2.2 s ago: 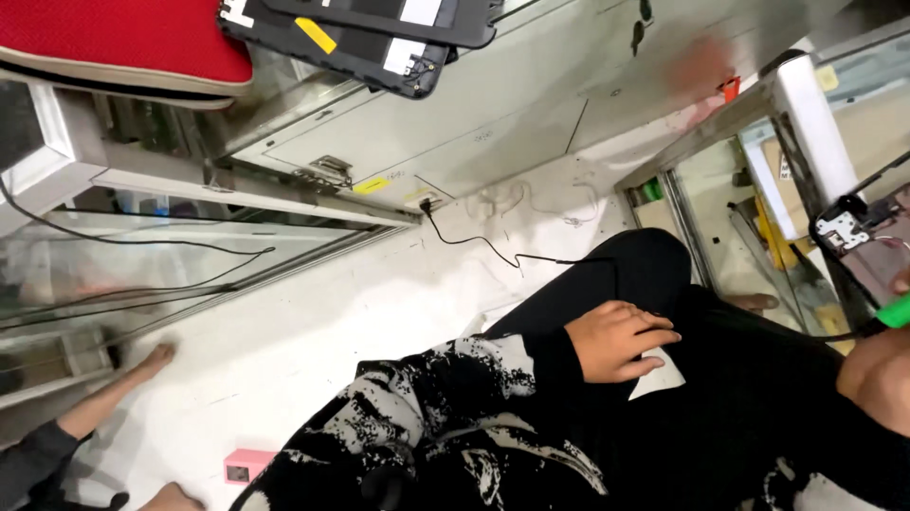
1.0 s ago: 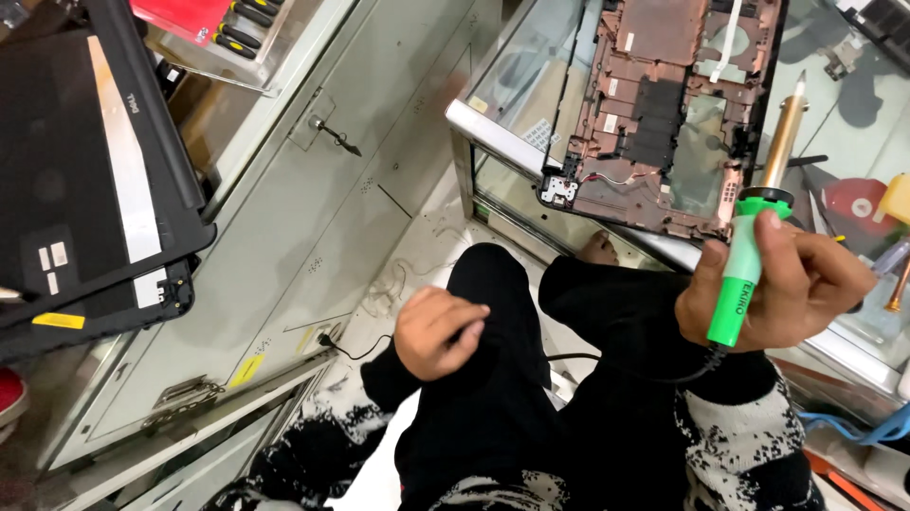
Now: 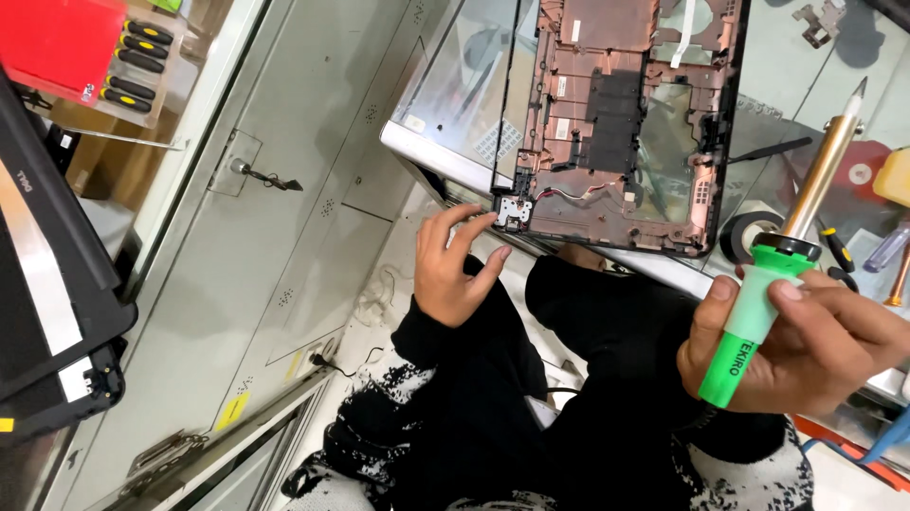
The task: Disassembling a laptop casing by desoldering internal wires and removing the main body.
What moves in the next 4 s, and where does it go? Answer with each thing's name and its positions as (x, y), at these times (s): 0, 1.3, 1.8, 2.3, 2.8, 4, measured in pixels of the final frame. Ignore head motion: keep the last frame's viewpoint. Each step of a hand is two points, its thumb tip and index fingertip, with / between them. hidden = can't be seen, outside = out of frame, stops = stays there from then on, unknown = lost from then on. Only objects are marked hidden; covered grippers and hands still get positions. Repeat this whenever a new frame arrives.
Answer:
green-handled soldering iron: (785, 255) (729, 258) (744, 256) (729, 265) (729, 284) (690, 223)
left hand: (507, 244)/(492, 217) (467, 335)/(470, 309) (468, 341)/(481, 327) (521, 134)/(514, 111) (545, 125)/(533, 108) (445, 154)/(442, 153)
right hand: (725, 278)/(791, 289) (698, 291)/(680, 273) (683, 278)/(693, 280) (673, 278)/(677, 289) (662, 303)/(678, 306) (631, 248)/(677, 232)

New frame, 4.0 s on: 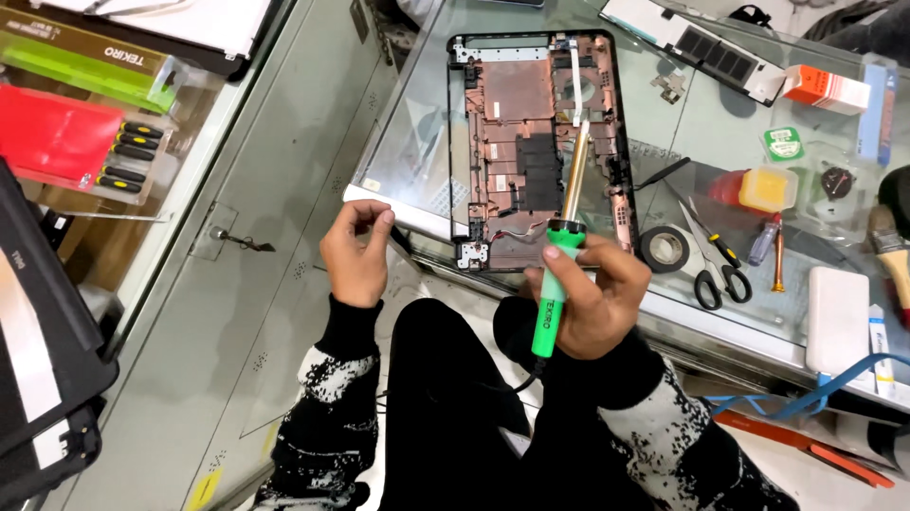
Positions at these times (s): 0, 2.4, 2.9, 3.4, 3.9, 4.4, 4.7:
green-handled soldering iron: (566, 237) hidden hidden hidden (542, 302) (553, 367) (581, 340)

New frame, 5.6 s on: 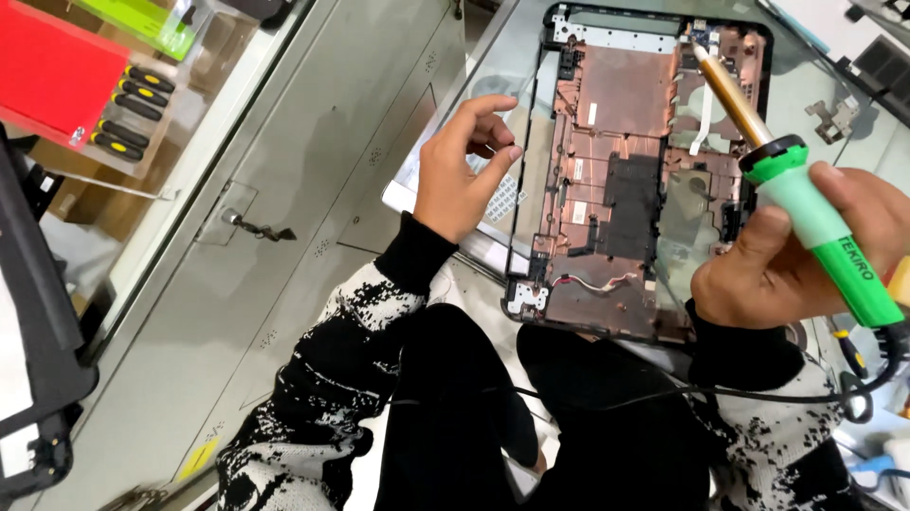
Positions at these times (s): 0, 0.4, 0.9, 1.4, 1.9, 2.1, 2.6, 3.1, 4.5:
green-handled soldering iron: (776, 165) (713, 156) (706, 170) (657, 217) (650, 227) stops
left hand: (514, 148)/(514, 106) (535, 183)/(548, 134) (534, 191)/(548, 134) (535, 191)/(544, 130) (536, 195)/(538, 128) stops
right hand: (778, 212)/(825, 173) (723, 192)/(757, 156) (713, 208)/(750, 176) (679, 234)/(699, 213) (672, 247)/(685, 220) (673, 258)/(684, 229) (673, 245)/(682, 219) (675, 247)/(682, 222) (673, 235)/(678, 219)

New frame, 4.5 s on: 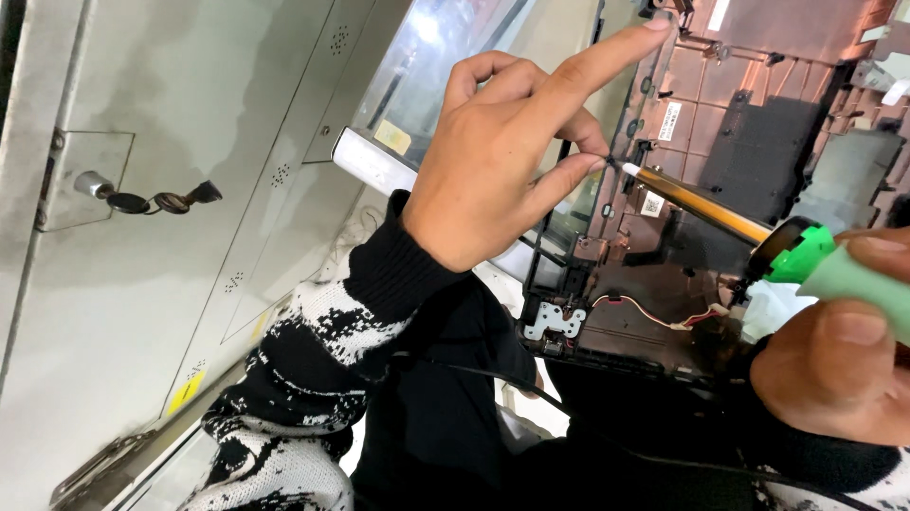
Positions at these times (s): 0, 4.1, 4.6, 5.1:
green-handled soldering iron: (796, 253) (850, 285) (802, 353) hidden
left hand: (595, 152)/(634, 53) (600, 147)/(641, 74) (598, 138)/(599, 31) (603, 136)/(598, 29)
right hand: (864, 305)/(851, 238) (819, 395)/(836, 401) (861, 353)/outside unknown

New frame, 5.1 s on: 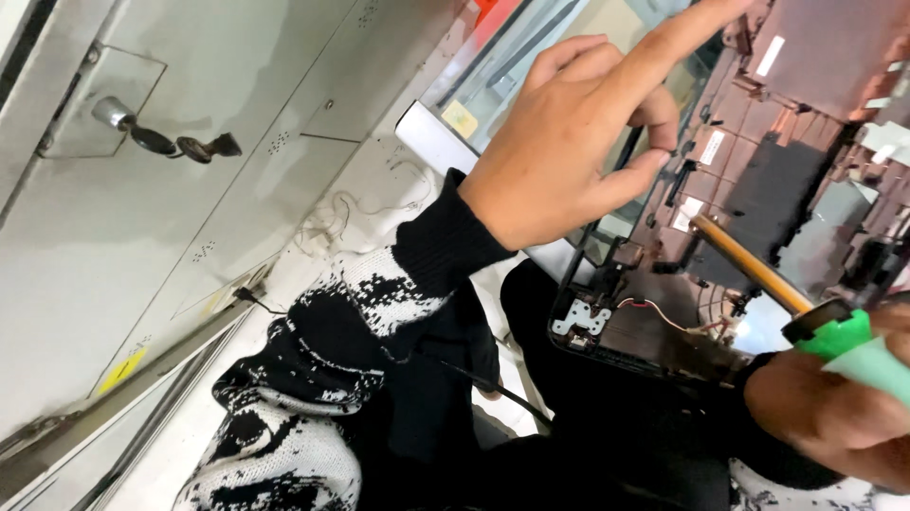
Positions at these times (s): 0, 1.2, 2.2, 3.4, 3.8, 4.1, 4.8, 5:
left hand: (657, 135)/(719, 28) (629, 147)/(736, 73) (632, 144)/(737, 84) (638, 138)/(744, 84) (634, 139)/(742, 81) (630, 140)/(742, 77) stops

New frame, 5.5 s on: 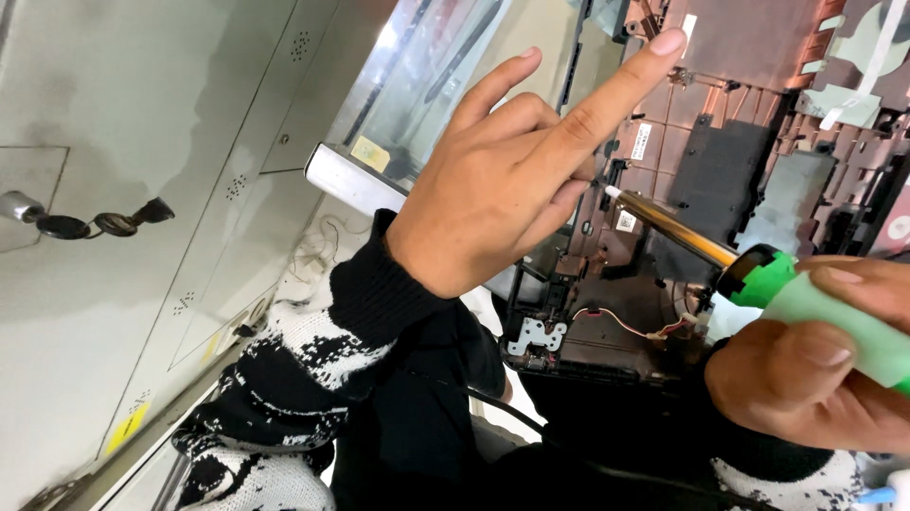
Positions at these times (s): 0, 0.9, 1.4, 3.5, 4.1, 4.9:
green-handled soldering iron: (758, 277) (758, 280) (770, 284) outside outside outside
left hand: (565, 159)/(642, 76) (563, 160)/(647, 79) (563, 150)/(651, 84) (443, 203)/(422, 217) (502, 178)/(477, 181) (440, 433)/(448, 451)

